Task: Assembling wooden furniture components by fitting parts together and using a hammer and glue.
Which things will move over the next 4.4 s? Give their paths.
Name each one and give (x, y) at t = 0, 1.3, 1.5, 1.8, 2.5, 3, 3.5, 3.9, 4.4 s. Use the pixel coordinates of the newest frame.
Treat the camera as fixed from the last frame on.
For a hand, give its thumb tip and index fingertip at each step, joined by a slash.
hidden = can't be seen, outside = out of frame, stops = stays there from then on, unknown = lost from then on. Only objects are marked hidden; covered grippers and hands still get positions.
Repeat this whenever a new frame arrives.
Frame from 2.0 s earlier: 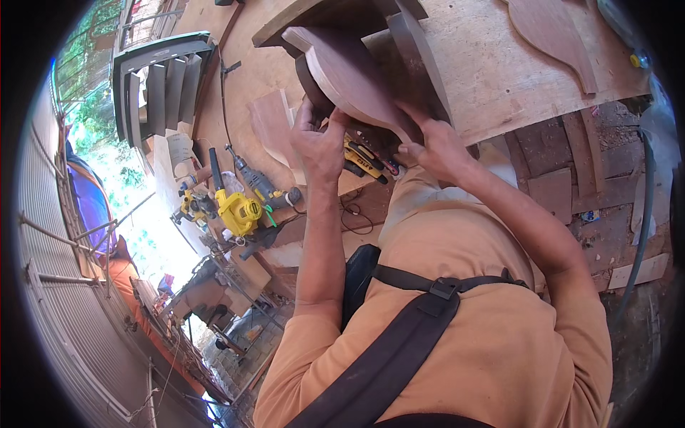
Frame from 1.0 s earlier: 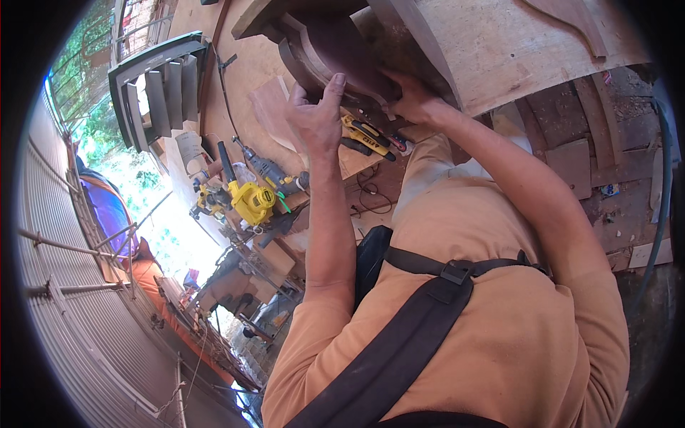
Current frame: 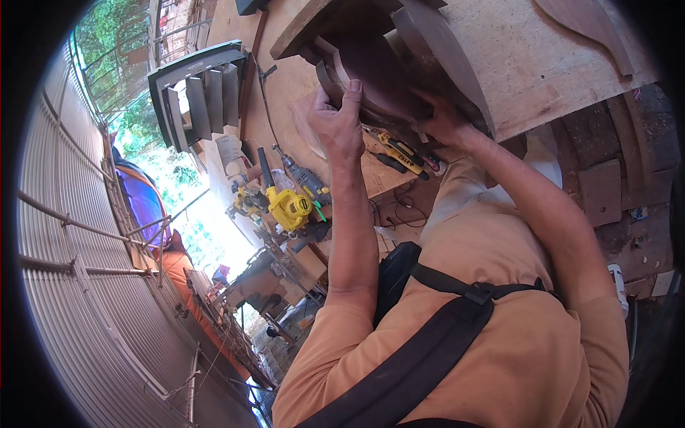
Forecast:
left hand: (356, 81)/(350, 77) (358, 85)/(352, 77) (358, 85)/(352, 79) (361, 87)/(353, 79) (358, 88)/(353, 80) (372, 86)/(353, 80) (374, 84)/(349, 88) (375, 78)/(350, 86) (376, 77)/(351, 86)

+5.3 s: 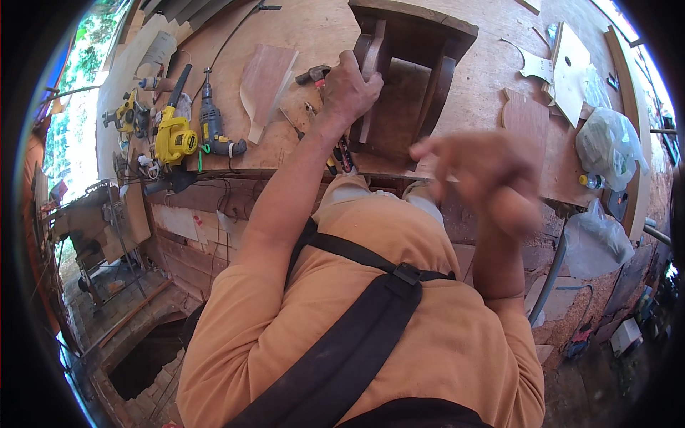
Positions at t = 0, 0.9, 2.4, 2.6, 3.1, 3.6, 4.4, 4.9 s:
curved vase-shaped wooden panel: (375, 66) (375, 64) (369, 90) (370, 91) (370, 98) (370, 97) (368, 94) (367, 89)
left hand: (376, 75)/(351, 66) (377, 74)/(352, 66) (375, 71)/(349, 61) (371, 67)/(348, 54) (370, 67)/(346, 53) (369, 66)/(345, 53) (367, 67)/(345, 53) (371, 73)/(343, 59)
right hand: (505, 215)/(475, 199) (542, 368)/(529, 323) (358, 130)/(369, 104) (356, 130)/(367, 106) (356, 140)/(366, 113) (356, 141)/(366, 112) (355, 141)/(362, 126) (354, 140)/(363, 115)

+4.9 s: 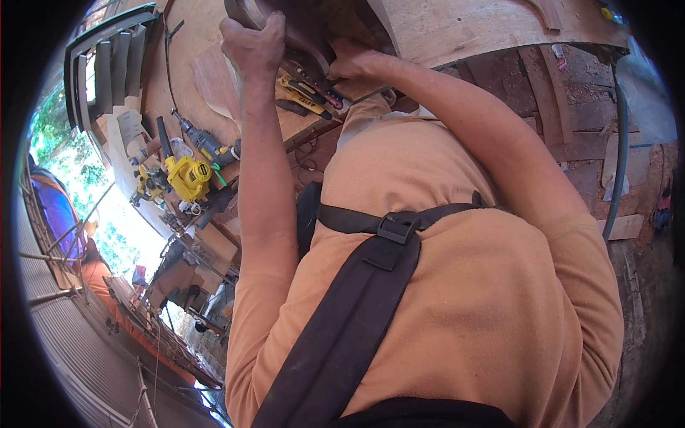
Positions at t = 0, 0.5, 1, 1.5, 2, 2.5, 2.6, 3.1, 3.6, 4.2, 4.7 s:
curved vase-shaped wooden panel: (302, 24) (296, 14) (292, 11) (292, 12) (290, 12) (291, 9) (292, 9) (289, 11) (297, 17) stops
left hand: (283, 11)/(250, 21) (282, 12)/(250, 19) (278, 14)/(247, 18) (282, 16)/(253, 18) (282, 11)/(260, 15) (280, 8)/(258, 13) (281, 9)/(260, 14) stops
right hand: (330, 74)/(326, 46) (329, 76)/(324, 45) (328, 76)/(329, 63) (332, 79)/(334, 67) (334, 77)/(334, 64) (334, 75)/(331, 56) (335, 76)/(332, 57) (333, 76)/(328, 52) (332, 72)/(330, 52) (322, 54)/(322, 54) (324, 58)/(324, 50)

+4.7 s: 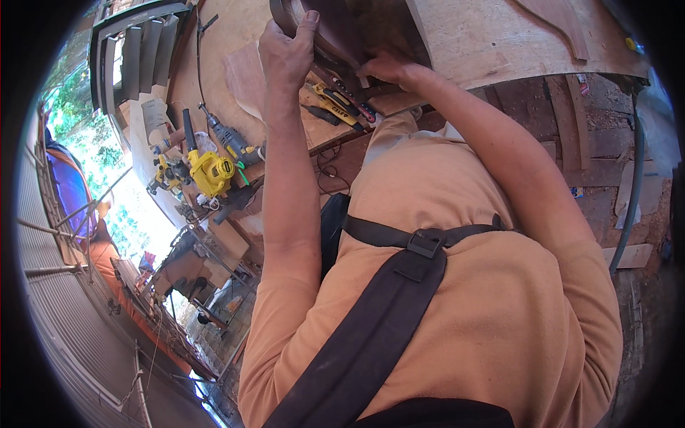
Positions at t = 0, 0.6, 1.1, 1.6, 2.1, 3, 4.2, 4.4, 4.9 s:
left hand: (315, 14)/(302, 19) (318, 15)/(304, 22) (320, 11)/(303, 16) (333, 23)/(311, 24) (332, 22)/(308, 23) (312, 21)/(305, 23) (325, 31)/(311, 25) stops
right hand: (358, 72)/(357, 63) (361, 74)/(364, 56) (356, 76)/(359, 59) (364, 83)/(361, 64) stops

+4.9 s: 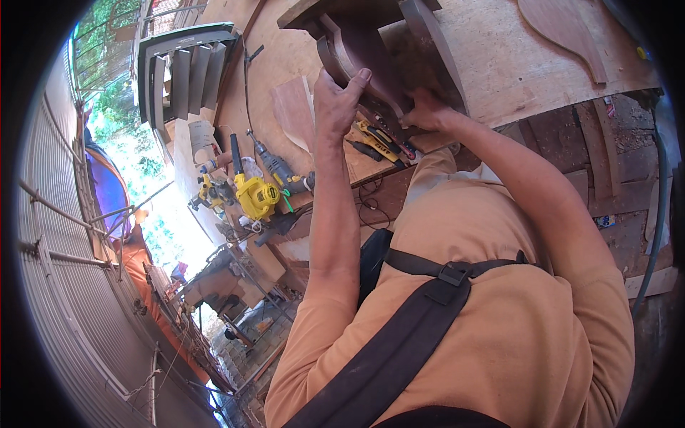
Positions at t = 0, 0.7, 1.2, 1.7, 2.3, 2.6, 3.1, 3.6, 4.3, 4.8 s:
curved vase-shaped wooden panel: (368, 60) (371, 62) (368, 64) (387, 89) (395, 92) (397, 93) (396, 91) (397, 92) (392, 86) (384, 77)
left hand: (367, 72)/(354, 66) (361, 64)/(345, 60) (356, 64)/(342, 62) (363, 60)/(341, 59) (366, 56)/(346, 57) (367, 57)/(345, 58) (369, 57)/(344, 59) (368, 59)/(343, 61) (367, 61)/(341, 64) (364, 64)/(338, 64)
right hand: (400, 122)/(399, 99) (405, 129)/(404, 114) (455, 163)/(448, 150) (411, 125)/(411, 98) (414, 117)/(410, 101) (413, 118)/(411, 102) (413, 118)/(409, 101) (412, 120)/(409, 101) (416, 123)/(411, 104) (410, 123)/(409, 108)

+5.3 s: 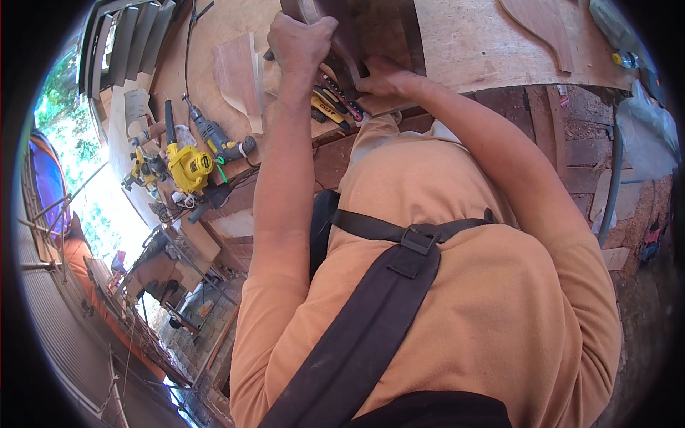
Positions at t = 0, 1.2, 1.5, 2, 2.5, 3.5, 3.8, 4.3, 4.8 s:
curved vase-shaped wooden panel: (340, 32) (331, 20) (328, 19) (327, 15) (330, 17) (380, 42) (386, 54) (384, 54) (367, 54)
dark wooden furniture frame: (381, 26) (381, 26) (381, 26) (381, 26) outside (372, 9) (380, 26) (388, 29) (362, 28)
left hand: (329, 20)/(304, 25) (326, 23)/(304, 21) (324, 24)/(301, 20) (325, 23)/(302, 21) (327, 23)/(302, 24) (357, 40)/(352, 34) (363, 54)/(360, 47) (360, 50)/(356, 44) (345, 61)/(364, 53)
right hand: (360, 86)/(363, 76) (352, 82)/(350, 60) (348, 77)/(349, 43) (359, 95)/(347, 62) (393, 34)/outside (331, 39)/outside (331, 63)/(302, 13) (335, 67)/(304, 17) (335, 55)/(299, 13)

